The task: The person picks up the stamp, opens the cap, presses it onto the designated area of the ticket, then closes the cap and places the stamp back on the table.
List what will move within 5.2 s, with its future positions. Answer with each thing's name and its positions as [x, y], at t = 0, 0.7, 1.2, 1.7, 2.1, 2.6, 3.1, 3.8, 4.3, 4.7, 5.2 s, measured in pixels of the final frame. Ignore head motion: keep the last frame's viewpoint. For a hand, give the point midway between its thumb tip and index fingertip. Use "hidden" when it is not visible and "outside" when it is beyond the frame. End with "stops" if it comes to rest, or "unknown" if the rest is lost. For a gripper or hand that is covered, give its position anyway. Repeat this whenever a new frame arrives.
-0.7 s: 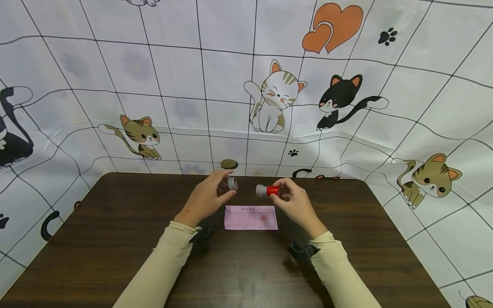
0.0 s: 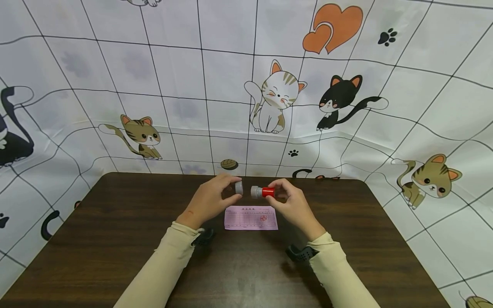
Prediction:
round grey stamp cap: [239, 187] [243, 192] [243, 193] [245, 194] stops
left hand: [238, 188] [241, 194] [242, 194] [244, 195] [245, 196] stops
right hand: [266, 193] [262, 194] [261, 196] [261, 196] stops

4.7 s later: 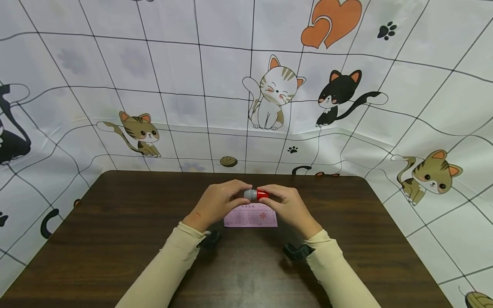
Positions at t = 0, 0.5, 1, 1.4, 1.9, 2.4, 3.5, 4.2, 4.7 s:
red and grey stamp: [258, 195] [258, 193] [262, 192] [266, 192] [269, 192] [273, 192] [282, 187] [291, 184] [290, 189]
round grey stamp cap: [247, 195] [247, 192] [252, 192] [256, 192] [261, 192] [264, 192] [275, 188] [284, 185] [287, 197]
left hand: [247, 195] [247, 192] [239, 203] [235, 210] [232, 212] stops
right hand: [256, 195] [256, 193] [261, 191] [264, 192] [268, 192] [271, 192] [281, 187] [289, 184] [285, 185]

